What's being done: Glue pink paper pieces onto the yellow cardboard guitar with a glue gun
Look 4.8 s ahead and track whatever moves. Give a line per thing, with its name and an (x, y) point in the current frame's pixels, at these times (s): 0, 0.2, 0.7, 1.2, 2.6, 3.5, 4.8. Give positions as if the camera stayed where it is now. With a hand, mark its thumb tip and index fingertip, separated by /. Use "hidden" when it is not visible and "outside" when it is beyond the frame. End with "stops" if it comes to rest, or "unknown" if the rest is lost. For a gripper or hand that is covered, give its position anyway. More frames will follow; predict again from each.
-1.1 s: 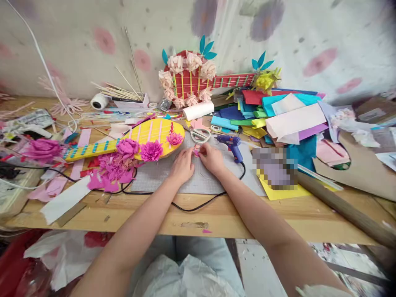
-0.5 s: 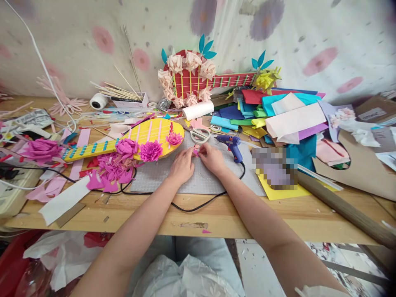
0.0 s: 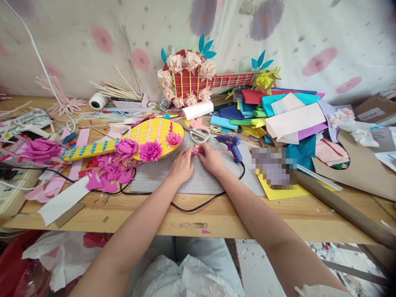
blue glue gun: (231, 142) (231, 142) (231, 142) (231, 142) (231, 142) (231, 141) (217, 149)
left hand: (189, 163)/(194, 149) (189, 163)/(195, 149) (188, 162)/(196, 148) (190, 162)/(197, 148) (193, 155)/(192, 150) (193, 151)/(190, 153) (191, 151)/(188, 154)
right hand: (200, 154)/(198, 151) (200, 154)/(199, 149) (201, 153)/(204, 147) (201, 152)/(205, 147) (202, 150)/(204, 147) (226, 150)/(231, 150) (208, 156)/(212, 159)

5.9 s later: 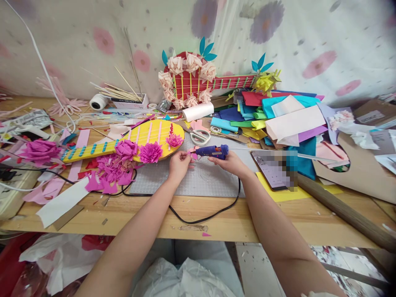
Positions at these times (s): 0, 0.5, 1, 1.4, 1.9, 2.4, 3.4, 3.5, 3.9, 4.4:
blue glue gun: (215, 151) (216, 150) (228, 143) stops
small pink paper petal: (194, 156) (194, 155) (194, 154) (174, 123) (167, 128) (184, 134) (149, 115) (150, 118) (154, 132) hidden
left hand: (192, 154)/(189, 155) (194, 155)/(191, 156) (198, 153)/(193, 156) (178, 126)/(173, 126) (172, 130)/(166, 125) (189, 135)/(184, 129) (154, 115)/(143, 111) (155, 120)/(147, 114) (160, 137)/(153, 127) (162, 143)/(157, 132)
right hand: (207, 158)/(211, 160) (207, 157)/(212, 161) (220, 147)/(224, 151) (223, 155)/(231, 154) (198, 161)/(202, 154) (175, 146)/(178, 133) (196, 155)/(193, 148) (198, 153)/(194, 145) (169, 147)/(167, 131) (172, 141)/(170, 131)

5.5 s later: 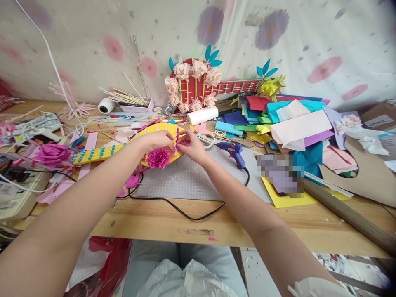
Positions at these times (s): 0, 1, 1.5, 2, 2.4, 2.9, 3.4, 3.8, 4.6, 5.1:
left hand: (173, 151)/(174, 142) (175, 149)/(173, 148) (176, 144)/(173, 142) (175, 141)/(172, 141) (175, 157)/(174, 143) (177, 136)/(174, 121) (201, 162)/(196, 156) (196, 165)/(198, 156) (199, 161)/(196, 144) (202, 162)/(197, 137)
right hand: (178, 146)/(178, 136) (177, 145)/(178, 136) (183, 144)/(186, 135) (195, 148)/(195, 140) (198, 151)/(199, 144) (210, 158)/(209, 154) (208, 160)/(206, 155) (213, 156)/(213, 152) (207, 153)/(212, 150) (208, 151)/(213, 149)

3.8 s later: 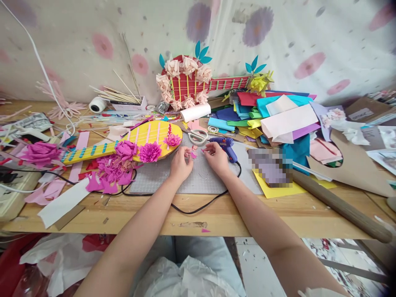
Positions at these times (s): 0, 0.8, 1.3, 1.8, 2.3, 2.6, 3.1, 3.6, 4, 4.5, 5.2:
small pink paper petal: (204, 150) (197, 150) (196, 148) (196, 149) (201, 149) (197, 151) (194, 154) stops
left hand: (189, 160)/(190, 151) (192, 157)/(188, 140) (195, 158)/(189, 133) (193, 157)/(191, 134) (187, 153)/(181, 139) (192, 157)/(189, 145) (193, 154)/(187, 146) stops
right hand: (205, 152)/(205, 147) (199, 148)/(204, 146) (200, 146)/(205, 144) (198, 148)/(202, 145) (203, 149)/(204, 147) (202, 151)/(201, 149) (198, 153)/(198, 148) (196, 150)/(199, 147) (203, 152)/(207, 150) (219, 151)/(225, 151) (215, 157)/(220, 160)

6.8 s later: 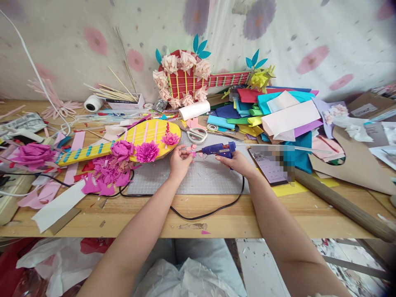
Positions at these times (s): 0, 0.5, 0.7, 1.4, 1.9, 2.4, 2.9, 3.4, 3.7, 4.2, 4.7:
blue glue gun: (223, 148) (222, 150) (225, 149) (229, 141) stops
small pink paper petal: (193, 153) (193, 153) (193, 153) (197, 146) (195, 142) (190, 136) (189, 146) (188, 142) (179, 151) (177, 151) (190, 135)
left hand: (194, 153)/(186, 147) (194, 153)/(186, 147) (193, 153)/(186, 147) (196, 148)/(189, 148) (194, 145)/(189, 148) (193, 141)/(187, 142) (173, 120)/(167, 103) (178, 139)/(180, 115) (161, 131)/(164, 114) (171, 147)/(180, 129) (154, 125)/(156, 119)
right hand: (215, 157)/(218, 159) (214, 158)/(218, 160) (217, 157)/(222, 160) (228, 153)/(239, 151) (196, 145)/(197, 144) (191, 136)/(193, 139) (188, 145)/(193, 141) (189, 141)/(191, 137) (178, 148)/(186, 146) (174, 149)/(184, 148) (190, 133)/(195, 130)

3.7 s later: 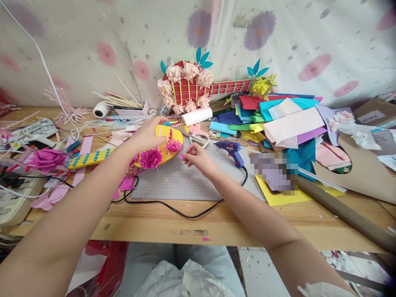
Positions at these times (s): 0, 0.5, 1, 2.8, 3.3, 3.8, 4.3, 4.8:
yellow cardboard guitar: (146, 146) (146, 146) (146, 146) (146, 147) (147, 146) (157, 147) stops
small pink paper petal: (182, 157) (179, 158) (192, 142) (181, 141) (186, 142) (198, 143) (196, 141) hidden
left hand: (164, 138)/(168, 122) (174, 153)/(183, 136) (158, 132)/(160, 126) (172, 132)/(168, 123) (152, 126)/(149, 129) (161, 126)/(161, 131) (177, 151)/(186, 140) (190, 167)/(195, 153)
right hand: (180, 155)/(188, 152) (177, 156)/(187, 154) (192, 140)/(197, 137) (180, 140)/(185, 141) (185, 141)/(192, 143) (198, 142)/(203, 143) (197, 138)/(202, 141) (186, 140)/(187, 142)

